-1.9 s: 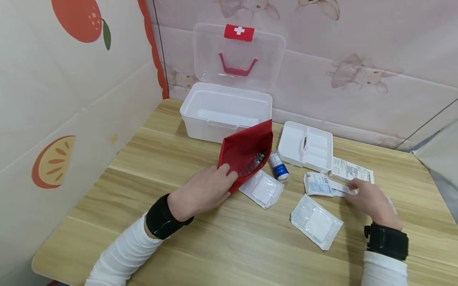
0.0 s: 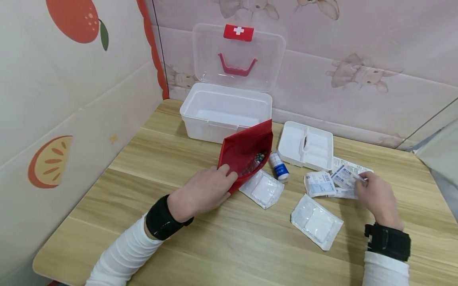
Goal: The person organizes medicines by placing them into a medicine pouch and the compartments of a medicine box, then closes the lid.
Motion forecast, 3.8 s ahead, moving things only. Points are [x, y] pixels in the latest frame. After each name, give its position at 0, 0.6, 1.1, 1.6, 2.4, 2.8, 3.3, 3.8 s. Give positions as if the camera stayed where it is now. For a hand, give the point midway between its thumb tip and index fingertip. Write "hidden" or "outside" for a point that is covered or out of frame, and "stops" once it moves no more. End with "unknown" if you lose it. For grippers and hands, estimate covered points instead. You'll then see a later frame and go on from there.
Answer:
narrow wrapped adhesive bandage: [348, 176] [355, 163] [353, 158] [352, 159] [338, 163] [329, 156] [316, 148] [286, 150]
right hand: [355, 180] [362, 168] [361, 162] [352, 159] [343, 159] [329, 156] [319, 152] [292, 158]

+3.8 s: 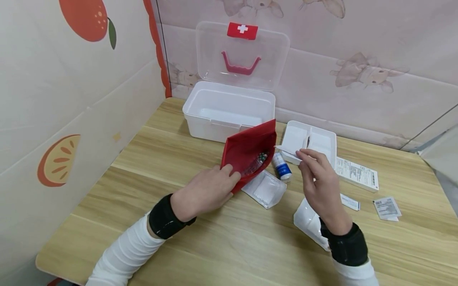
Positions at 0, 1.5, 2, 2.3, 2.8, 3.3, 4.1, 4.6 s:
narrow wrapped adhesive bandage: [289, 151] [270, 151] [268, 159] [265, 164] [262, 163] [250, 167] stops
right hand: [295, 158] [281, 149] [274, 150] [272, 154] [268, 152] [269, 154] [283, 164] [291, 168]

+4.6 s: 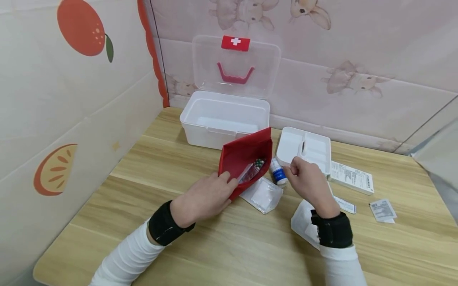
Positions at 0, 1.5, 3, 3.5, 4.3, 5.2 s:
narrow wrapped adhesive bandage: [345, 205] [334, 195] [339, 197] [338, 198] [338, 196] [336, 187]
right hand: [286, 172] [328, 198] [332, 198] [333, 200] [332, 199] [335, 192]

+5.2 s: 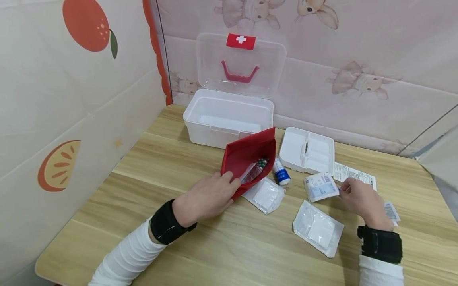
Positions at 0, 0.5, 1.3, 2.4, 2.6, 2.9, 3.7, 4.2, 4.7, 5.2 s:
narrow wrapped adhesive bandage: [339, 189] [337, 180] [338, 171] [332, 168] [328, 168] [324, 167] [313, 164] [299, 161] [290, 161] [277, 163]
right hand: [338, 193] [339, 186] [340, 171] [328, 165] [326, 165] [324, 165] [313, 166] [296, 163] [287, 163] [275, 165]

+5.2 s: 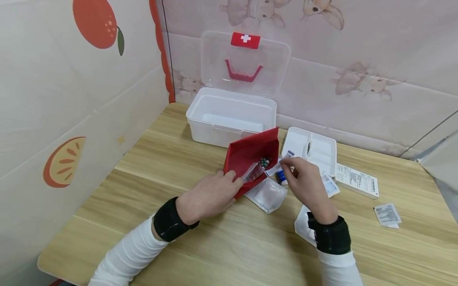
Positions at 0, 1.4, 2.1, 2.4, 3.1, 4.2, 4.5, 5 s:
narrow wrapped adhesive bandage: [280, 164] [246, 171] stops
right hand: [277, 165] [268, 168] [269, 169] [270, 171] [276, 168] [277, 182] [275, 185] [270, 192]

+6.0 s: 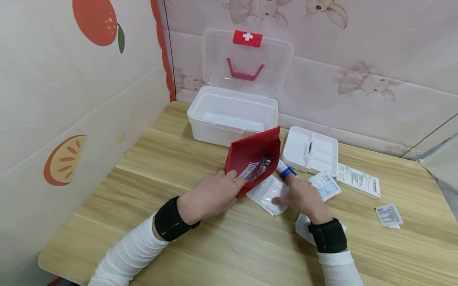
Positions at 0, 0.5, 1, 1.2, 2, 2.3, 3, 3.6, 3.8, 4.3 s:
square gauze packet with blue print: [269, 195] [275, 188] [287, 178] [292, 172] [282, 162] [280, 165] [270, 163] [259, 166] stops
right hand: [276, 192] [283, 186] [298, 176] [302, 171] [300, 158] [296, 159] [283, 162] [273, 165] [271, 165] [267, 169]

